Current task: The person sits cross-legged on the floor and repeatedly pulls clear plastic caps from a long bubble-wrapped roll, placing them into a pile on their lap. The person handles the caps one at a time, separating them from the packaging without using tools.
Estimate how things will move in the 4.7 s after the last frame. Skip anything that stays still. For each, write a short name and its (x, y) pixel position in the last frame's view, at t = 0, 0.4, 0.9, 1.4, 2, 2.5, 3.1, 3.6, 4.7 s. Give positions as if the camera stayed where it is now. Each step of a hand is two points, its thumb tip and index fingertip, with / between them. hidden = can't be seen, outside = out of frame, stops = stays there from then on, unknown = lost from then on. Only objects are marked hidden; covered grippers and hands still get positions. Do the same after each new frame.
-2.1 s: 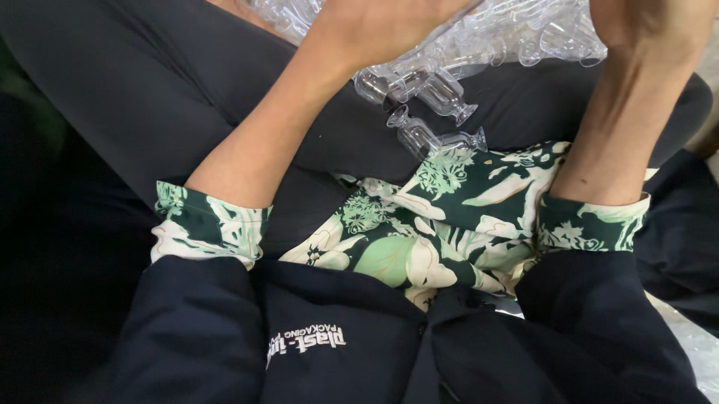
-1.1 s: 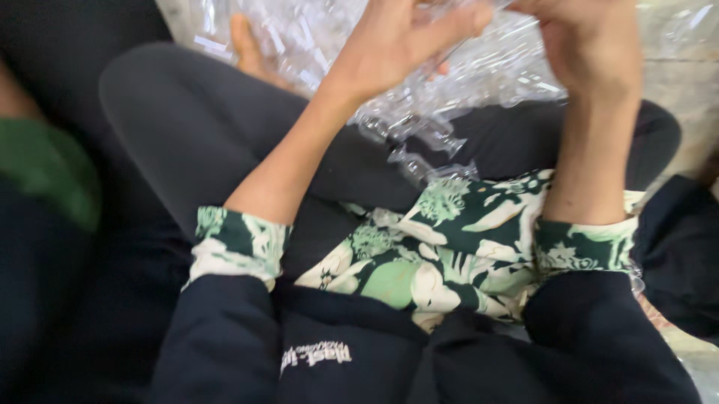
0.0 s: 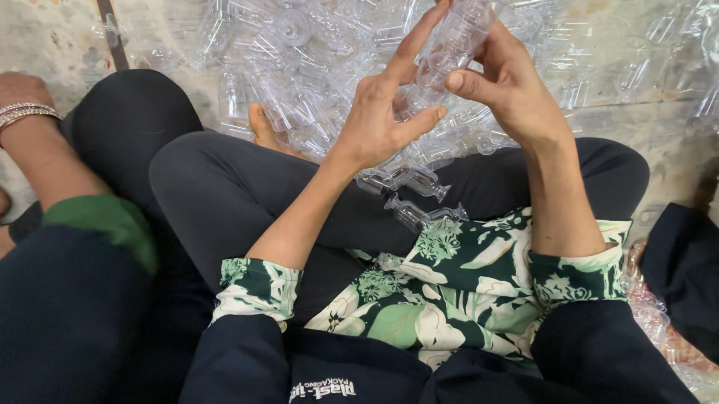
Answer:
long clear plastic roll of caps: (452, 47) (462, 60) (441, 99) (447, 100) (445, 109) (443, 105) (450, 103) stops
left hand: (439, 115)/(427, 16) (452, 117)/(430, 15) (404, 64)/(453, 35) (443, 105)/(446, 43) (443, 103)/(454, 52) (454, 129)/(435, 58) (442, 141)/(437, 62) (425, 156)/(436, 74) (431, 152)/(441, 64)
right hand: (450, 82)/(453, 20) (492, 54)/(488, 11) (522, 45)/(501, 28) (511, 52)/(493, 38) (516, 62)/(496, 56) (504, 74)/(486, 64) (511, 79)/(493, 60) (513, 70)/(492, 47) (513, 74)/(493, 53)

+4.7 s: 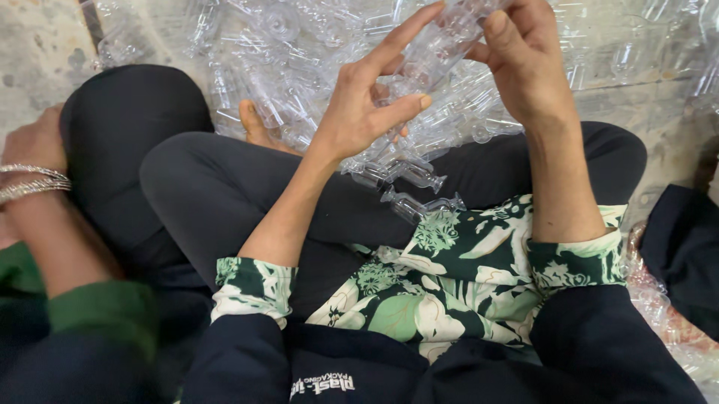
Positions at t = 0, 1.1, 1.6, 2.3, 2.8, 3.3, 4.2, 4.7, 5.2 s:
long clear plastic roll of caps: (436, 54) (451, 94) (485, 130) (460, 203) (438, 148) (413, 201) (467, 251) (675, 202) (684, 198)
left hand: (420, 105)/(426, 11) (432, 92)/(464, 56) (444, 108)/(513, 134) (450, 210)/(473, 147) (418, 139)/(437, 63) (405, 198)/(434, 126) (440, 185)/(492, 203) (508, 225)/(526, 233) (519, 236)/(536, 237)
right hand: (498, 22)/(479, 5) (564, 30)/outside (590, 86)/outside (544, 156)/(559, 101) outside/(289, 376) (538, 116)/(531, 85) (509, 194)/(533, 174) (598, 167)/(620, 170) (585, 150)/(622, 153)

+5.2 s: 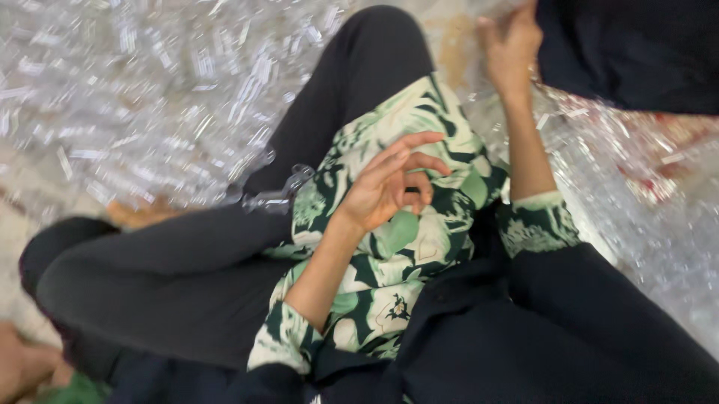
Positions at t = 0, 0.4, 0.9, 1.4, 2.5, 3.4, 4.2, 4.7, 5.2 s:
long clear plastic roll of caps: (538, 0) outside outside hidden hidden hidden hidden hidden hidden
long clear plastic roll of caps: hidden hidden hidden (239, 155) (278, 134) (241, 155) (247, 149) (231, 148) (211, 159)
small clear plastic cap: (270, 203) (270, 203) (270, 203) (270, 203) (270, 203) (270, 203) (270, 203) (270, 203) (268, 153)
small clear plastic cap: hidden hidden hidden (287, 141) hidden (276, 121) hidden hidden hidden
left hand: (402, 148)/(437, 137) (420, 146)/(453, 132) (289, 158)/(298, 134) (248, 141)/(240, 133) (282, 152)/(293, 139) (254, 138)/(261, 135) (261, 138)/(256, 138) (243, 137)/(246, 126) (218, 144)/(224, 138)
right hand: (482, 16)/outside (502, 53)/(520, 30) (301, 56)/(271, 46) (318, 77)/(320, 59) (301, 112)/(295, 94) (279, 111)/(276, 99) (265, 127)/(261, 111) (261, 144)/(243, 107) (292, 150)/(275, 114)

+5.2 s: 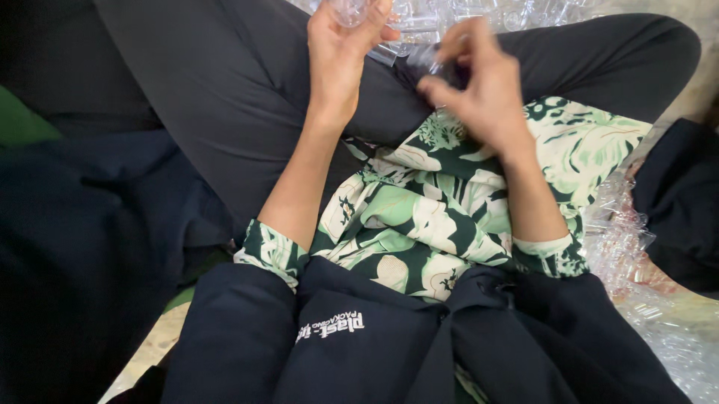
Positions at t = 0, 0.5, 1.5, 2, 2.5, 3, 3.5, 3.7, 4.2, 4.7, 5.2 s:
long clear plastic roll of caps: (352, 9) (381, 30) (387, 46) (400, 53) (442, 47) (457, 48) (347, 15) outside outside outside outside
small clear plastic cap: (425, 65) (452, 42) hidden hidden hidden hidden hidden hidden hidden hidden hidden
small clear plastic cap: (462, 106) (462, 106) (467, 46) (488, 48) hidden hidden hidden hidden hidden hidden hidden
small clear plastic cap: hidden hidden hidden hidden hidden hidden (395, 45) (403, 33) (467, 15) outside outside
left hand: (380, 5)/(381, 2) (408, 31)/(406, 28) (410, 48)/(408, 37) (440, 61)/(435, 48) (421, 60)/(424, 58) (404, 56)/(403, 56) (378, 4)/(374, 10) outside/(377, 0) (413, 11)/outside outside outside
right hand: (426, 78)/(451, 33) (457, 66)/(489, 14) (549, 26)/(545, 39) (533, 49)/(552, 17) (555, 51)/outside (488, 71)/(560, 13) (399, 73)/(393, 19) (408, 47)/(401, 1) (457, 9)/outside outside outside

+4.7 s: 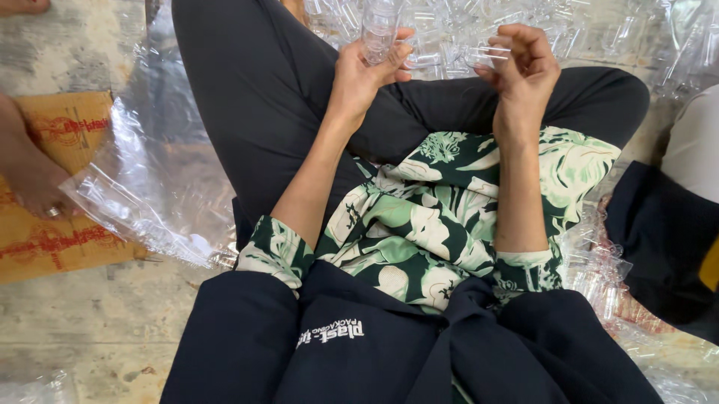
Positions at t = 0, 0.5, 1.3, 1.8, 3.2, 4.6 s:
long clear plastic roll of caps: (381, 28) (410, 9) (361, 43) (355, 50) (431, 61) (438, 83)
small clear plastic cap: (477, 55) (459, 49) (424, 33) hidden hidden hidden
left hand: (406, 50)/(409, 35) (429, 42)/(435, 27) (380, 40)/(388, 37) (384, 39)/(385, 51) (400, 77)/(409, 62) (433, 94)/(422, 58)
right hand: (495, 48)/(502, 31) (484, 43)/(473, 30) (428, 53)/(435, 24) (474, 36)/(485, 24) (637, 28)/(650, 25) (446, 84)/(473, 38)

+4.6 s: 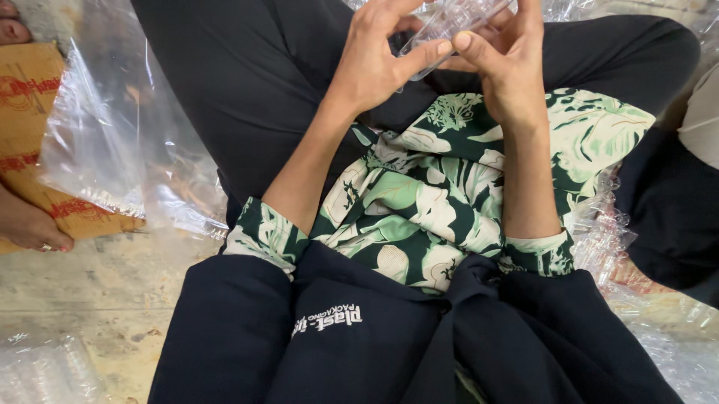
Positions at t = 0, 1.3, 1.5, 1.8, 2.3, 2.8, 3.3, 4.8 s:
long clear plastic roll of caps: (452, 31) (425, 40) (421, 33) (418, 12) (423, 13) outside outside (553, 7)
left hand: (445, 46)/outside (414, 30)/outside (419, 17)/outside (426, 31)/outside (417, 47)/outside (413, 67)/outside (387, 28)/(379, 13) (451, 87)/outside
right hand: (462, 34)/outside (419, 69)/outside (416, 58)/outside (416, 44)/outside (407, 50)/outside (416, 43)/outside outside (621, 7)/outside

